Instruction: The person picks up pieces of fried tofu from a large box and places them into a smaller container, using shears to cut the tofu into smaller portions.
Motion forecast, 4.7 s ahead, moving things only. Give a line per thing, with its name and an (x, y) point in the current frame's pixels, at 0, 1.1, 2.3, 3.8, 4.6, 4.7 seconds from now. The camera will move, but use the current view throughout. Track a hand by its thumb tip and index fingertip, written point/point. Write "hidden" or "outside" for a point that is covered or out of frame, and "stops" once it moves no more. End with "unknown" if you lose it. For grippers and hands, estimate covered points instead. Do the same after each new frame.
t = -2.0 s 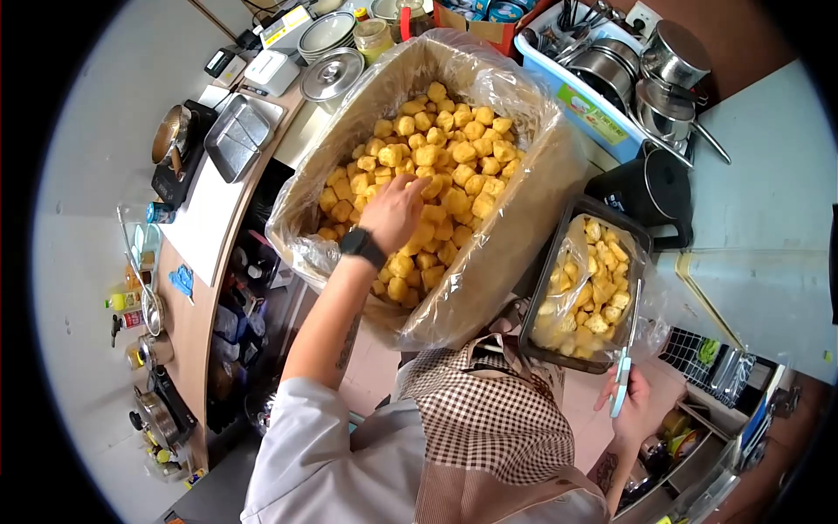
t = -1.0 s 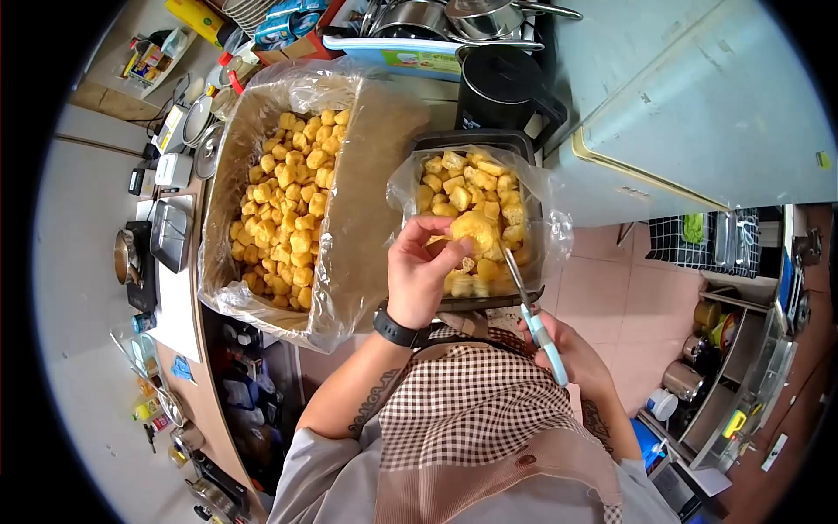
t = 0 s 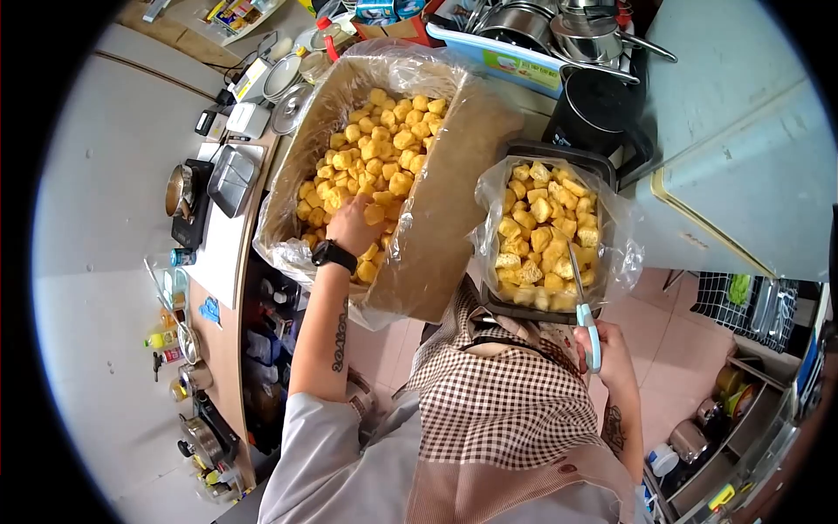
light blue kitchen shears: (583, 307) (567, 317) (556, 308) (576, 302) (562, 310) (567, 308)
fried tofu puff: (375, 212) (564, 265) hidden hidden hidden hidden
fried tofu puff: hidden hidden hidden (374, 204) (560, 248) (561, 248)
left hand: (380, 219)/(370, 203) (547, 265)/(547, 253) (455, 215)/(456, 198) (368, 214)/(362, 199) (551, 256)/(546, 245) (554, 256)/(547, 245)
right hand: (576, 328)/(580, 343) (565, 365)/(564, 332) (546, 352)/(564, 341) (565, 326)/(570, 331) (549, 337)/(560, 344) (554, 333)/(565, 343)

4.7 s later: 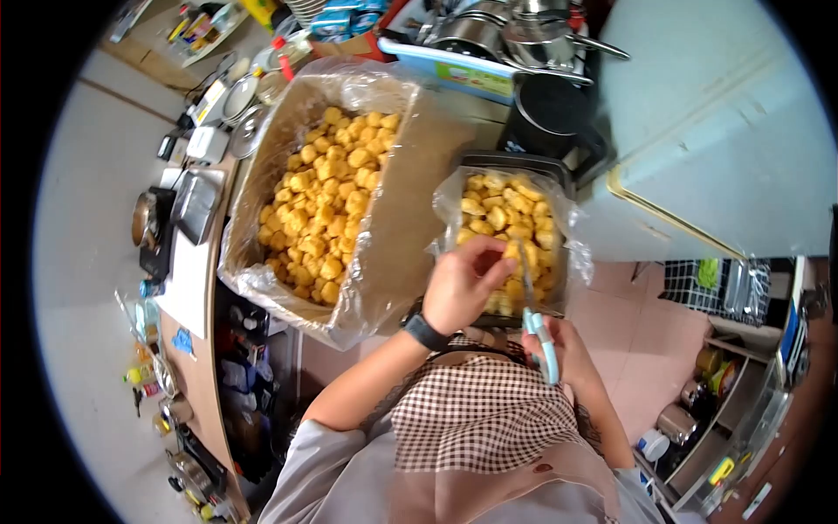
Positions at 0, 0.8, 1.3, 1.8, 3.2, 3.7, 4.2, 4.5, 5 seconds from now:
light blue kitchen shears: (530, 312) (529, 308) (516, 314) (539, 304) (521, 310) (552, 311) (538, 308) stops
fried tofu puff: hidden (365, 184) (505, 269) hidden hidden hidden hidden hidden hidden
fried tofu puff: hidden hidden hidden hidden hidden hidden (330, 218) (376, 205) hidden
left hand: (511, 263)/(503, 252) (351, 194)/(352, 182) (486, 267)/(485, 262) (502, 242)/(502, 232) (495, 267)/(489, 258) (358, 206)/(358, 201) (330, 220)/(326, 208) (358, 212)/(353, 186) (335, 216)/(333, 211)
right hand: (519, 338)/(532, 346) (519, 339)/(529, 338) (513, 359)/(511, 336) (530, 324)/(530, 335) (511, 343)/(521, 333) (541, 329)/(544, 340) (525, 333)/(536, 343) stops

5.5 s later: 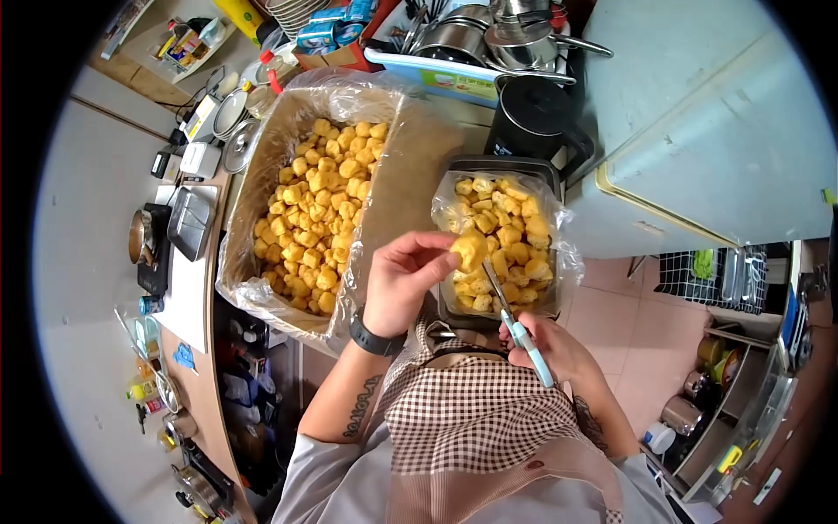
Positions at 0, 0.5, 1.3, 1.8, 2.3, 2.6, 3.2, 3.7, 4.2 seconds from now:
light blue kitchen shears: (508, 314) (523, 313) (542, 311) (535, 311) (516, 320) (517, 318) (518, 318) (521, 314) (527, 319)
fried tofu puff: hidden hidden hidden (312, 242) (498, 265) (508, 265) (508, 269) (506, 265) hidden
left hand: (451, 258)/(451, 242) (490, 257)/(489, 248) (309, 265)/(311, 248) (311, 253)/(304, 238) (485, 281)/(488, 246) (492, 284)/(499, 249) (494, 288)/(504, 247) (493, 274)/(511, 240) (483, 282)/(507, 260)
right hand: (502, 357)/(508, 338) (514, 340)/(528, 343) (532, 337)/(540, 339) (524, 341)/(540, 341) (510, 359)/(516, 337) (511, 353)/(512, 333) (510, 353)/(516, 331) (512, 340)/(524, 340) (516, 343)/(536, 348)

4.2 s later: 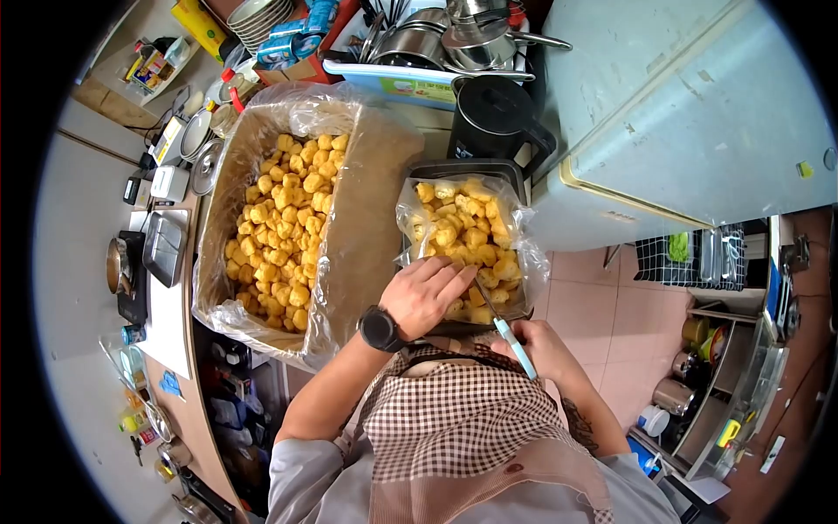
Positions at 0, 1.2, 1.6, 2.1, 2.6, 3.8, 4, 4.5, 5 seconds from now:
light blue kitchen shears: (499, 321) (501, 309) (488, 322) (498, 321) (499, 312) (481, 324) (488, 322) (482, 313) (512, 312)
fried tofu puff: hidden hidden (388, 261) (475, 280) hidden hidden hidden hidden hidden
fried tofu puff: hidden hidden hidden hidden hidden (436, 275) (445, 268) (460, 259) hidden
left hand: (450, 288)/(471, 264) (300, 303)/(292, 288) (373, 275)/(366, 255) (459, 278)/(458, 272) (464, 267)/(461, 265) (418, 291)/(414, 272) (429, 283)/(424, 271) (452, 269)/(447, 262) (313, 263)/(309, 255)
right hand: (489, 346)/(511, 349) (494, 331)/(503, 337) (486, 365)/(493, 346) (491, 362)/(501, 344) (493, 335)/(502, 341) (479, 376)/(480, 341) (488, 377)/(488, 341) (473, 344)/(487, 341) (505, 331)/(512, 344)

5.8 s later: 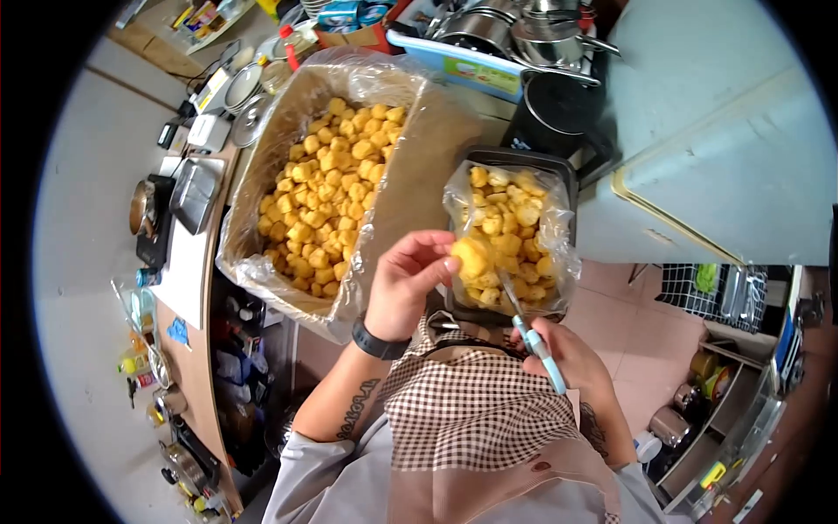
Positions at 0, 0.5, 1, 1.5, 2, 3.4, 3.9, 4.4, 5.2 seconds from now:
light blue kitchen shears: (521, 321) (526, 314) (544, 293) (554, 295) (520, 324) (541, 309) (580, 305) (549, 287) (543, 331)
fried tofu puff: (470, 255) (515, 261) hidden hidden hidden hidden hidden hidden hidden
fried tofu puff: hidden hidden hidden (321, 247) (472, 251) hidden hidden hidden hidden
fried tofu puff: hidden hidden hidden hidden hidden hidden hidden (412, 245) (516, 262)
left hand: (451, 261)/(450, 238) (505, 261)/(503, 254) (364, 212)/(365, 205) (321, 254)/(316, 240) (465, 262)/(458, 232) (305, 245)/(303, 236) (303, 229)/(298, 223) (403, 262)/(402, 230) (509, 275)/(505, 253)
right hand: (515, 368)/(520, 338) (514, 348)/(524, 343) (538, 307)/(538, 326) (545, 313)/(545, 324) (513, 365)/(524, 346) (535, 328)/(549, 347) (567, 316)/(594, 332) (542, 308)/(566, 321) (532, 373)/(553, 354)

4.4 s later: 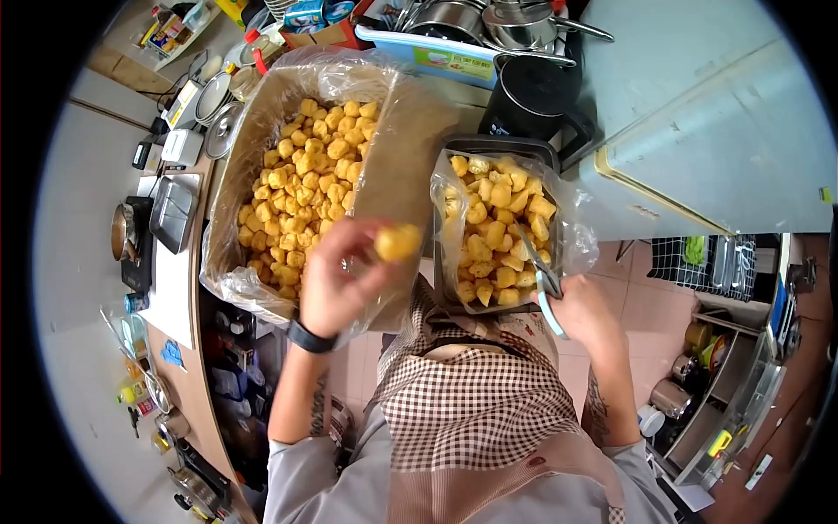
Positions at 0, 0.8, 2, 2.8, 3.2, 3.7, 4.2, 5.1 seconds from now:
light blue kitchen shears: (541, 272) (538, 318) (538, 293) (536, 294) (512, 311) (525, 307) (546, 300) (535, 301)
fried tofu puff: (397, 242) (505, 251) hidden hidden hidden hidden hidden hidden
fried tofu puff: hidden hidden hidden (323, 214) (478, 258) (493, 251) hidden hidden
left hand: (389, 261)/(385, 228) (500, 265)/(494, 243) (372, 220)/(367, 211) (310, 221)/(312, 207) (461, 264)/(461, 254) (491, 253)/(489, 257) (344, 226)/(338, 213) (327, 195)/(328, 184)
right hand: (535, 295)/(561, 305) (532, 362)/(551, 341) (530, 312)/(541, 328) (526, 323)/(538, 326) (511, 357)/(515, 323) (514, 337)/(535, 333) (538, 321)/(545, 332) (528, 328)/(541, 331)

